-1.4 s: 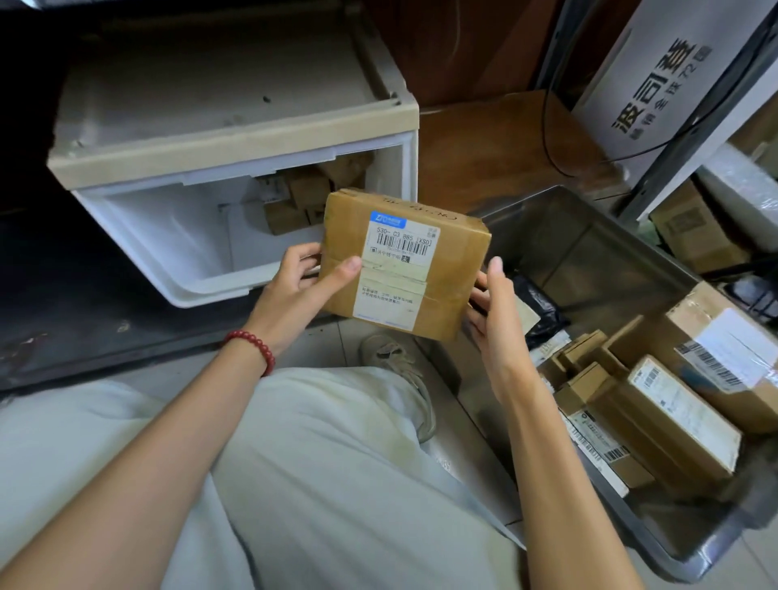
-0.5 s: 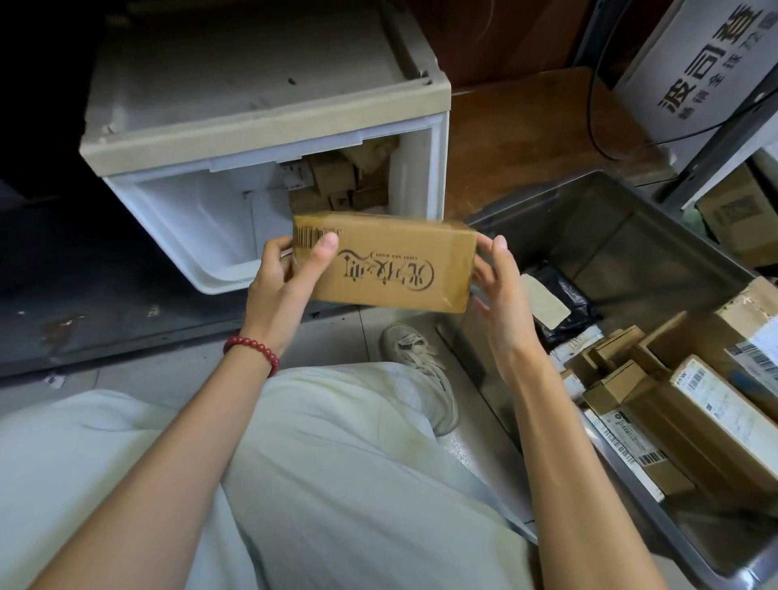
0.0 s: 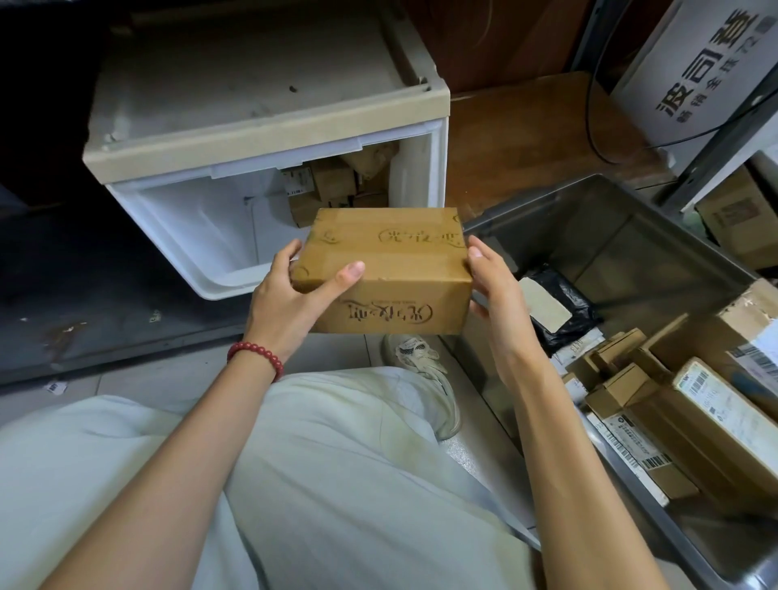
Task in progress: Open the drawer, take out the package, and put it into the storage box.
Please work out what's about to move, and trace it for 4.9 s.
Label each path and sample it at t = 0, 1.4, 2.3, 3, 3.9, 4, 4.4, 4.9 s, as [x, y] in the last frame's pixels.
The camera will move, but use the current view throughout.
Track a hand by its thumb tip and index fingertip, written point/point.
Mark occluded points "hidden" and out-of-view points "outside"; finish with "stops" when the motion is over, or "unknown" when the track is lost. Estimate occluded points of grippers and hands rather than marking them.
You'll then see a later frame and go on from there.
taped cardboard box with blue-and-white label: [383, 268] [445, 232] [585, 273] [573, 282] [565, 281] stops
left hand: [353, 264]/[305, 231] [426, 253]/[383, 207] [566, 279]/[551, 250] [548, 276]/[552, 245] [353, 240]/[338, 207] [320, 254]/[304, 216] [293, 256]/[271, 228] [289, 228]/[267, 206]
right hand: [471, 247]/[466, 233] [505, 263]/[529, 229] [605, 294]/[650, 283] [564, 299]/[600, 296] [395, 230]/[408, 197] [374, 237]/[384, 202] [354, 244]/[367, 215] [326, 226]/[331, 199]

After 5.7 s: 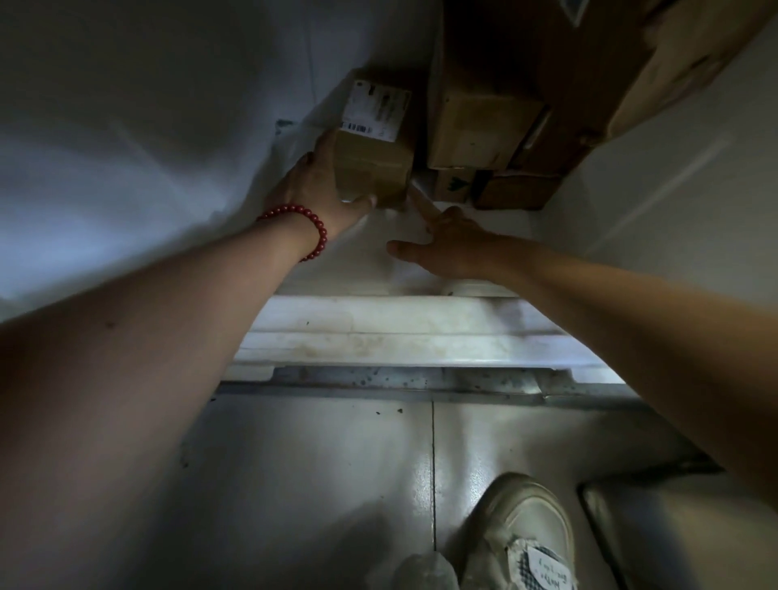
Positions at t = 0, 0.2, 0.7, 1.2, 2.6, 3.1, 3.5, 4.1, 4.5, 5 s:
small cardboard box with white labels: [373, 142] [349, 145] [348, 166] [352, 293] hidden hidden hidden hidden outside outside
left hand: [378, 193]/[337, 118] [380, 201]/[302, 134] [355, 218]/[279, 132] [338, 426]/[194, 222] unknown
right hand: [386, 241]/[410, 179] [370, 245]/[378, 195] [400, 240]/[429, 191] [414, 420]/[509, 234] unknown

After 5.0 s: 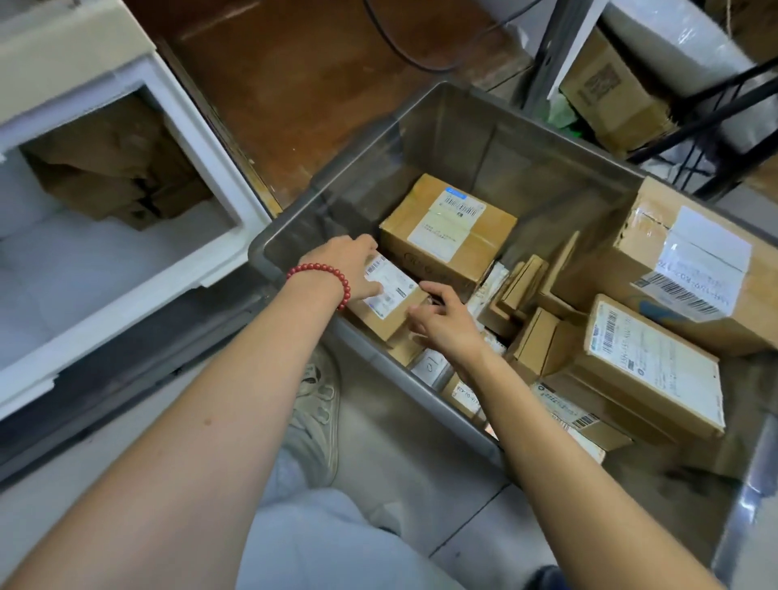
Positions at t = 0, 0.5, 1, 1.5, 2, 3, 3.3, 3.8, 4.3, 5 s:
small cardboard box with white labels: [387, 296] [373, 292] [372, 286] stops
small cardboard box with wraparound barcode label: [88, 192] [88, 192] [88, 192] [88, 192] [88, 192] [54, 193] [16, 265] [4, 309] outside outside
left hand: [380, 287]/[372, 242] [335, 259]/[328, 230] [255, 297]/[226, 254] [64, 332]/[9, 288] [72, 329]/outside [88, 236]/[16, 194] [48, 282]/outside [30, 305]/outside [1, 318]/outside outside
right hand: [409, 307]/[419, 285] [402, 296]/[401, 281] [332, 264]/[343, 220] [131, 305]/[141, 248] [127, 288]/[122, 235] [106, 252]/[105, 193] [75, 303]/[64, 242] [59, 318]/[37, 266] [50, 329]/[47, 260] [45, 432]/[114, 395]

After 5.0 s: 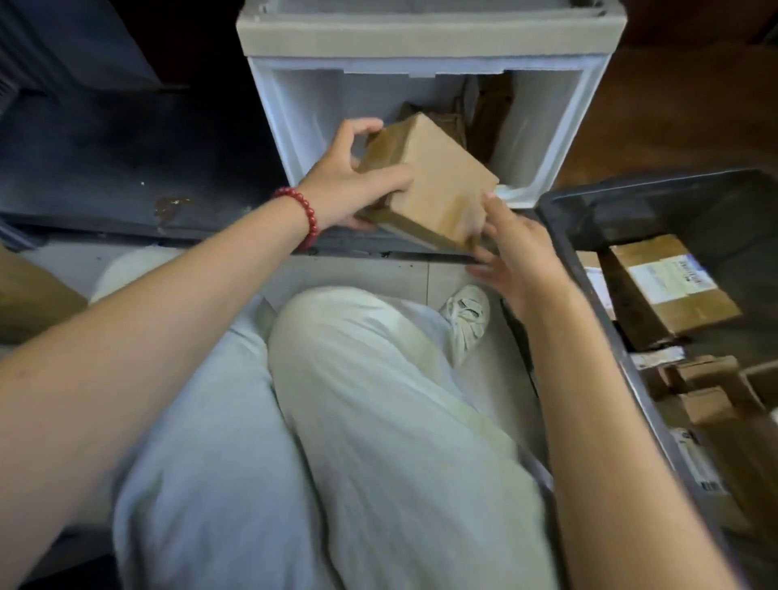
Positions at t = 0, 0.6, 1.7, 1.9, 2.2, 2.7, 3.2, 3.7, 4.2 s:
small cardboard box with wraparound barcode label: [428, 185] [474, 215] [534, 214] [612, 203] [686, 253] [706, 270] [644, 266] [635, 262] [668, 265]
left hand: [413, 180]/[390, 129] [453, 176]/[435, 163] [528, 182]/[511, 156] [629, 178]/[611, 125] [684, 228]/[670, 177] [689, 223]/[720, 190] [652, 207]/[668, 175] [619, 204]/[634, 174] [611, 201]/[625, 169]
right hand: [479, 194]/[475, 209] [541, 213]/[521, 225] [573, 217]/[586, 202] [653, 218]/[665, 202] [728, 254]/[751, 262] [714, 266]/[766, 305] [658, 270]/[662, 297] [633, 265]/[660, 288] [640, 288]/[720, 288]

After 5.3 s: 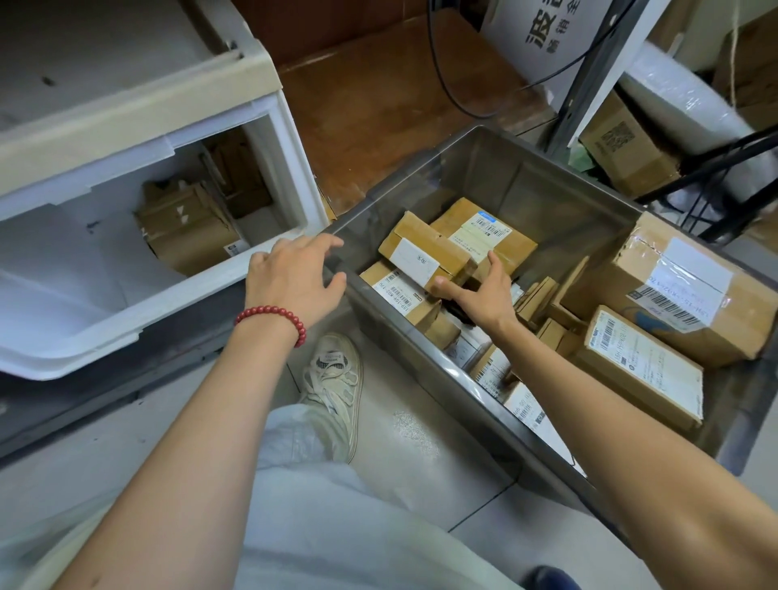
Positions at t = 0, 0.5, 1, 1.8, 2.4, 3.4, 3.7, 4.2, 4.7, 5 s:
small cardboard box with wraparound barcode label: [424, 254] [424, 257] [425, 254] [503, 309] [478, 342] [464, 367] stops
left hand: [346, 267]/[339, 235] [337, 266]/[329, 235] [365, 262]/[357, 229] [436, 268]/[432, 233] [439, 291]/[437, 255] [356, 302]/[339, 270] [239, 341]/[210, 310] [118, 360]/[75, 332] [185, 281]/[138, 251] [187, 258]/[116, 237]
right hand: [435, 278]/[490, 248] [440, 272]/[478, 244] [424, 254]/[464, 250] [492, 337]/[534, 291] [468, 363]/[496, 332] [400, 292]/[413, 271] [291, 318]/[308, 283] [174, 313]/[195, 263] [195, 259]/[232, 205] [180, 240]/[220, 215]

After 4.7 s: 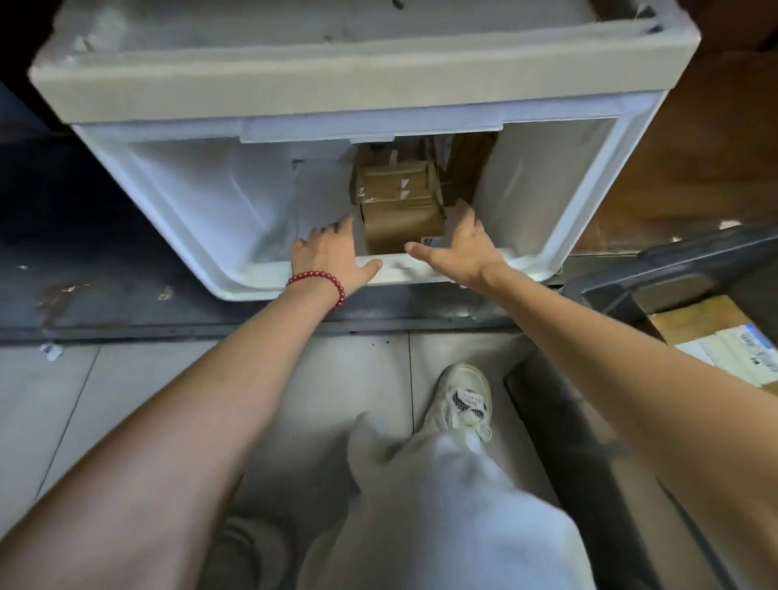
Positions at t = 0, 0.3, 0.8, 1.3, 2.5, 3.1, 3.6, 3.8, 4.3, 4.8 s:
worn cardboard box with white lettering: [400, 204] [390, 207] [369, 232] [433, 335] [480, 368] [491, 365] [481, 364] [478, 363] [650, 344] outside
left hand: [379, 259]/[349, 209] [391, 236]/[333, 186] [372, 263]/[313, 202] [529, 483]/[336, 240] [413, 324]/[405, 286] [406, 332]/[373, 307] [415, 337]/[368, 295] [424, 332]/[365, 282] [592, 356]/[540, 264] outside
right hand: [405, 244]/[459, 199] [397, 216]/[436, 203] [385, 232]/[409, 232] [547, 389]/[490, 333] [591, 390]/[570, 393] [628, 382]/[577, 364] [629, 384]/[564, 361] [603, 387]/[557, 353] [771, 420]/[777, 365] outside

